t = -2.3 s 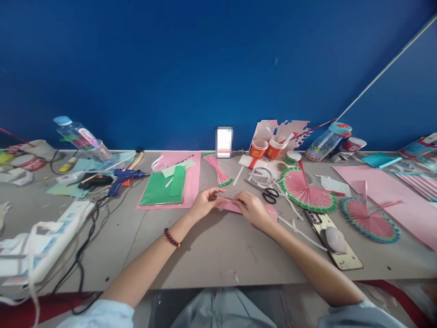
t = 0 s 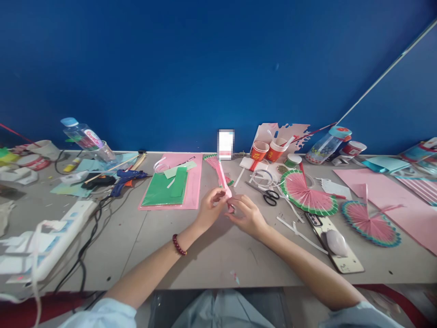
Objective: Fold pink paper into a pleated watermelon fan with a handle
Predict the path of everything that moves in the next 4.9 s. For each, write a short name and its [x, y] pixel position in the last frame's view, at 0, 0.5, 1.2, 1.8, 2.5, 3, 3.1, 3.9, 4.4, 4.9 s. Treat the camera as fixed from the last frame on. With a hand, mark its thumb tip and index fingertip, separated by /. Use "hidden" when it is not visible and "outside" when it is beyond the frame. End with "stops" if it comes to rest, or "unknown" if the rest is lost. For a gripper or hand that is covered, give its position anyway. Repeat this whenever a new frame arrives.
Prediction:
pink pleated paper strip: [225, 186] [233, 179] [234, 187] [231, 189] [231, 191] [231, 194] stops
left hand: [227, 196]/[228, 192] [214, 192]/[222, 189] [213, 194]/[222, 193] [216, 193]/[217, 186] [209, 191]/[211, 194] [207, 198]/[215, 198] [207, 198]/[216, 198] [204, 196]/[217, 197] [207, 194]/[215, 196] [207, 194]/[215, 196]
right hand: [230, 213]/[225, 203] [251, 193]/[245, 184] [252, 187]/[248, 185] [257, 185]/[253, 186] [252, 189]/[249, 190] [250, 195]/[247, 197] [249, 195]/[247, 197] [251, 193]/[247, 196] [249, 194]/[248, 196] [252, 205]/[248, 198]

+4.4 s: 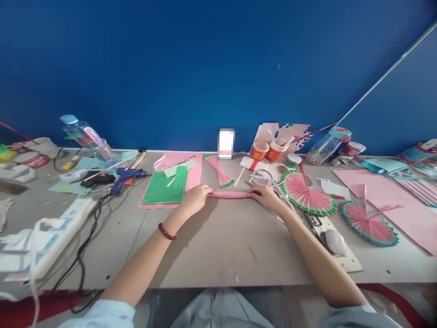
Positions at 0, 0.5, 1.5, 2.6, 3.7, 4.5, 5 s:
left hand: [207, 193]/[214, 196] [207, 193]/[215, 195] [226, 197]/[229, 198] [228, 195]/[221, 198] [225, 193]/[225, 196] stops
right hand: [249, 194]/[248, 196] [251, 204]/[248, 197] [250, 200]/[249, 199] [252, 199]/[249, 200] [250, 195]/[249, 196] stops

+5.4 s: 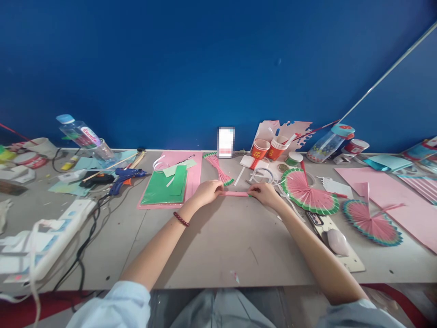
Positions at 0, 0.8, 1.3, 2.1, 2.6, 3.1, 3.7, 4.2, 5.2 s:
left hand: [224, 192]/[222, 193] [223, 192]/[221, 195] [223, 193]/[221, 196] [207, 189]/[211, 191] [203, 190]/[207, 193] [203, 190]/[205, 193] [203, 191]/[204, 195] [201, 191]/[205, 195] [216, 209]/[213, 194]

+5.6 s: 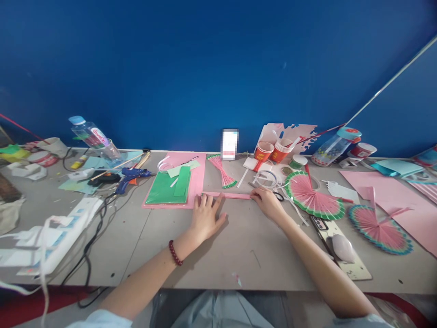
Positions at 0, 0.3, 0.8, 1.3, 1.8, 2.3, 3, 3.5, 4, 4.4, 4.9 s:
pink pleated paper strip: [232, 196] [232, 196] [232, 196] [232, 196] [232, 195] [233, 196] [225, 185] [218, 189] [225, 196] [224, 200] [227, 203]
left hand: [224, 213]/[222, 194] [224, 212]/[223, 195] [227, 215]/[227, 196] [226, 207]/[227, 195] [220, 197]/[222, 197] [217, 195]/[220, 196] [231, 211]/[240, 201] [226, 208]/[235, 201] [211, 202]/[216, 199] [207, 195]/[209, 192] [208, 189]/[208, 185]
right hand: [253, 196]/[251, 199] [253, 195]/[251, 198] [253, 195]/[251, 198] [253, 195]/[251, 198] [252, 198]/[250, 198] [252, 196]/[251, 198] [244, 197]/[245, 200] [238, 204]/[231, 203] [236, 205]/[236, 186] [234, 208]/[232, 204] [238, 206]/[238, 210]

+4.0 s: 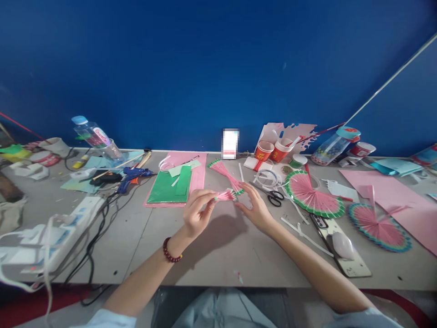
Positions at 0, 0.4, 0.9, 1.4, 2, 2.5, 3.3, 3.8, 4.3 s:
pink pleated paper strip: [226, 195] [225, 199] [228, 201] [229, 201] [230, 197] [233, 199] stops
left hand: [213, 200]/[218, 197] [209, 193]/[210, 190] [209, 188]/[210, 183] [210, 191]/[212, 189] [210, 192]/[213, 192] [213, 201]/[218, 201] [223, 204]/[228, 202] [228, 204]/[231, 206] [227, 200]/[234, 201]
right hand: [237, 203]/[237, 185] [235, 207]/[233, 203] [239, 205]/[239, 209] [247, 205]/[242, 205] [251, 200]/[249, 201] [256, 198]/[252, 201] stops

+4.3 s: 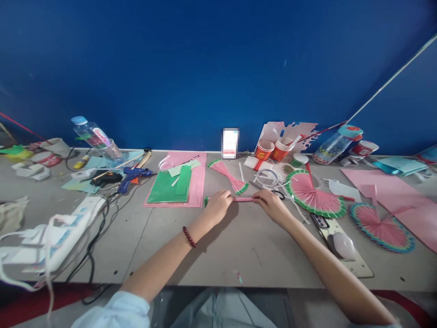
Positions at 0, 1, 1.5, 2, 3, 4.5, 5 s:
pink pleated paper strip: [237, 200] [237, 197] [238, 197] [238, 197] [238, 196] [239, 203] [228, 232]
left hand: [228, 200]/[234, 201] [230, 197]/[232, 198] [229, 197]/[231, 198] [229, 197]/[231, 197] [229, 196]/[231, 196] [240, 205]/[244, 206] [247, 207]/[251, 211]
right hand: [255, 198]/[252, 200] [255, 195]/[254, 197] [255, 194]/[254, 197] [255, 195]/[253, 197] [254, 194]/[253, 197] [247, 199]/[244, 195] [246, 198]/[247, 204]

